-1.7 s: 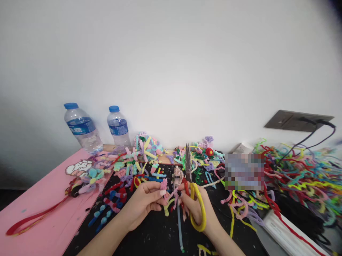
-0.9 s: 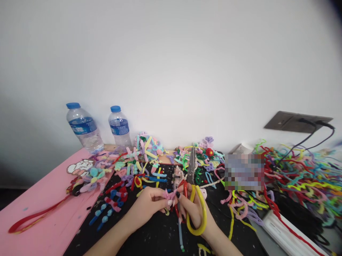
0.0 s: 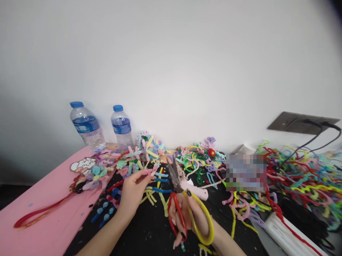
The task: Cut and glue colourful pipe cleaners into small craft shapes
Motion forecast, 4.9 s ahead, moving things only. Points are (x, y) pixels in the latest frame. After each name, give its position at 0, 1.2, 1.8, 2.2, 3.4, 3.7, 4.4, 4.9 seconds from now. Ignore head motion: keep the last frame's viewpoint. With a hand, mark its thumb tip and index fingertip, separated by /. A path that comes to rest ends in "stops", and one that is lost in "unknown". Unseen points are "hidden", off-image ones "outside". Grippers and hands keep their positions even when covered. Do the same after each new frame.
scissors with red and yellow handles: (183, 201) (183, 203) (182, 203) (184, 203) (193, 194) (210, 175) stops
pink folded pipe cleaner: (151, 172) (152, 173) (152, 173) (151, 174) (151, 174) (153, 174) (163, 184) (158, 180)
left hand: (154, 173)/(153, 171) (157, 176)/(157, 177) (157, 175)/(155, 176) (153, 175)/(152, 175) (155, 176)/(153, 176) (158, 176)/(155, 177) (168, 186)/(166, 186) (165, 182)/(163, 185)
right hand: (186, 194)/(171, 213) (184, 196)/(174, 217) (186, 197)/(172, 219) (187, 197)/(178, 217) (188, 185)/(187, 200) (204, 176)/(206, 178) (196, 173)/(194, 166) (183, 158)/(180, 155)

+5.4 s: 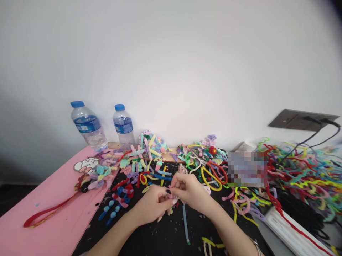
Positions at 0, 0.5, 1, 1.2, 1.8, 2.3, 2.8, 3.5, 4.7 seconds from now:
pink folded pipe cleaner: (170, 197) (175, 189) (163, 201) stops
left hand: (178, 199)/(172, 210) (159, 174)/(160, 186) (142, 165)/(147, 168) (134, 162)/(136, 164) (148, 167)/(143, 162) (151, 168)/(148, 165) (153, 170)/(150, 167) (168, 181)/(166, 178) (214, 177)/(215, 186)
right hand: (170, 191)/(172, 192) (179, 182)/(178, 186) (178, 185)/(175, 186) (179, 184)/(181, 194) (171, 198)/(168, 201) (195, 224)/(193, 234) (253, 195)/(244, 192) (245, 194)/(241, 190) (253, 195)/(244, 193)

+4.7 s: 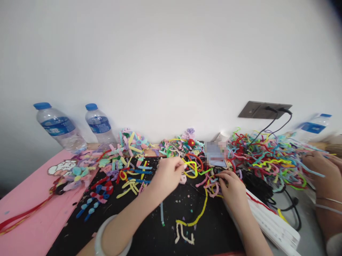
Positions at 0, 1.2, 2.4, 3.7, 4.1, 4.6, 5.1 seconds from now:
neon yellow pipe cleaner: (188, 164) (152, 179) (149, 181) (149, 182) (148, 170) (143, 174) (144, 174)
black pipe cleaner: hidden hidden hidden hidden hidden (217, 170) (215, 157)
left hand: (184, 166)/(185, 173) (142, 177)/(147, 183) (142, 179)/(141, 183) (138, 174)/(133, 181) (133, 167)/(132, 175) stops
right hand: (221, 178)/(215, 177) (161, 178)/(161, 183) (161, 180)/(163, 190) (164, 181)/(168, 194) (165, 181)/(165, 189) (224, 164)/(221, 162) (216, 150)/(216, 150)

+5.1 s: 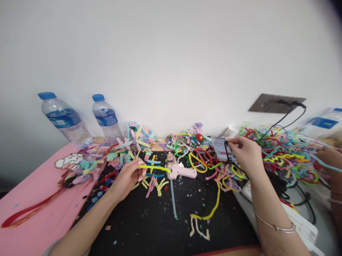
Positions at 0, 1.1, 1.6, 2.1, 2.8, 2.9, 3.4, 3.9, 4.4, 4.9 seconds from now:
neon yellow pipe cleaner: (156, 168) (157, 172) (162, 183) (166, 186) (165, 174) (165, 174) (157, 174) (162, 169) (152, 175) (157, 177)
black pipe cleaner: (227, 151) (181, 166) hidden hidden hidden hidden hidden hidden hidden hidden
left hand: (144, 161)/(143, 169) (147, 163)/(146, 172) (152, 168)/(146, 179) (155, 167)/(148, 180) (147, 163)/(141, 174) (148, 164)/(141, 174) (144, 161)/(139, 169) (147, 159)/(150, 165) (149, 162)/(147, 169) (160, 173)/(159, 182)
right hand: (229, 144)/(227, 144) (184, 166)/(177, 164) (164, 191)/(160, 181) (164, 190)/(157, 187) (173, 175)/(173, 182) (174, 175)/(174, 182) (170, 179)/(173, 186) (171, 177)/(175, 186) (164, 185)/(167, 192) (163, 185)/(164, 190)

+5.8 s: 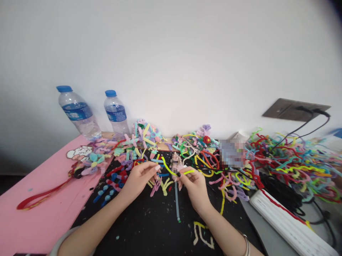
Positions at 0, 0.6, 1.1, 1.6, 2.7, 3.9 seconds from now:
neon yellow pipe cleaner: (175, 174) (181, 169) (176, 178) (173, 179) (168, 187) (170, 181)
left hand: (160, 166)/(161, 170) (164, 184)/(165, 188) (163, 172)/(157, 169) (167, 178)/(166, 176) (165, 175)/(158, 179) (170, 181)/(168, 186)
right hand: (179, 172)/(180, 174) (185, 168)/(185, 170) (178, 175)/(184, 177) (172, 179)/(174, 183) (168, 189)/(169, 189) (168, 185)/(168, 190)

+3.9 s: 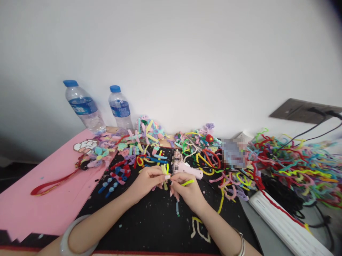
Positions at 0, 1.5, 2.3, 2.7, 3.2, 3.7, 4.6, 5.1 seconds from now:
neon yellow pipe cleaner: (171, 177) (171, 182) (174, 184) (178, 175) (174, 180) (175, 182) (173, 187) (170, 190)
left hand: (171, 177)/(169, 182) (173, 182)/(165, 185) (171, 188)/(164, 193) (168, 185)/(155, 187) (170, 187)/(165, 193) (172, 191)/(165, 200) (173, 190)/(168, 194) (175, 196)/(166, 200)
right hand: (169, 182)/(169, 186) (173, 178)/(176, 187) (177, 176)/(182, 188) (181, 170)/(185, 183) (173, 176)/(180, 187) (173, 179)/(179, 187) (174, 178)/(183, 189) (170, 183)/(176, 195)

